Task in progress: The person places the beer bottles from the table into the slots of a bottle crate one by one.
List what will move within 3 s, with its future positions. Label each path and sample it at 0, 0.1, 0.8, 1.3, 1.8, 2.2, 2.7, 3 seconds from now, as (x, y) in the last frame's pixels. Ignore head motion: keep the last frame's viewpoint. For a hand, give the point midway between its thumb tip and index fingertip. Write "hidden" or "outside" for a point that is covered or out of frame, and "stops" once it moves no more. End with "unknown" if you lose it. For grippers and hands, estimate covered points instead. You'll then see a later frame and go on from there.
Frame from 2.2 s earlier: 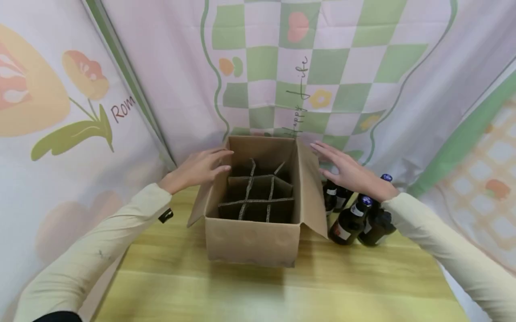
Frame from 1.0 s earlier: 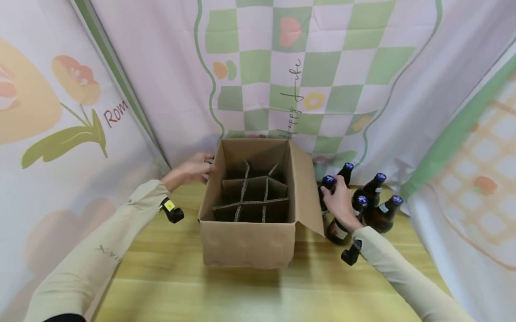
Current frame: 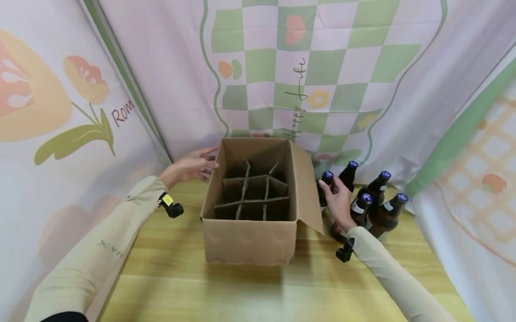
brown beer bottle with blue cap: (323, 191) (323, 191) (326, 189) (327, 182) (330, 186) (338, 178) (344, 163) (346, 154)
right hand: (333, 182) (332, 182) (336, 175) (341, 165) (356, 155) (367, 145) (370, 127) (379, 113)

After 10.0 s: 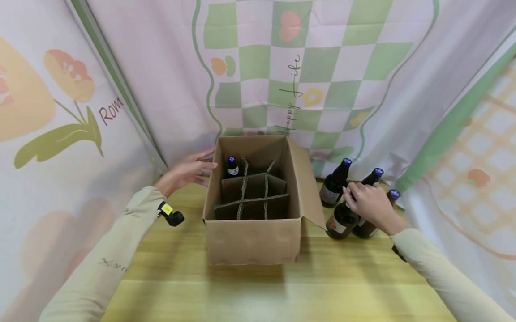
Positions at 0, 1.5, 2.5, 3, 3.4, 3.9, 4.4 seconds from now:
brown beer bottle with blue cap: (342, 218) (334, 205) (332, 203) (332, 202) (336, 196) (341, 189) (345, 177)
right hand: (360, 193) (347, 184) (345, 184) (351, 181) (355, 165) (364, 155) (373, 140)

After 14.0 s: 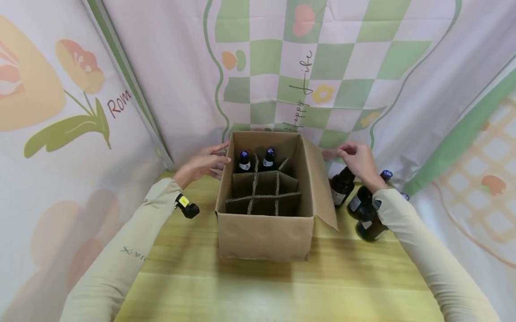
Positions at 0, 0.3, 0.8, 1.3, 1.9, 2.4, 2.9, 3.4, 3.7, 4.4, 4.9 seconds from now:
brown beer bottle with blue cap: (341, 186) (341, 186) (340, 185) (340, 184) (340, 184) (339, 183) (341, 183) (341, 185) (340, 182) (353, 177) (357, 170)
right hand: (349, 150) (355, 152) (365, 154) (361, 158) (360, 160) (359, 159) (360, 161) (357, 158) (355, 154) (374, 139) (383, 129)

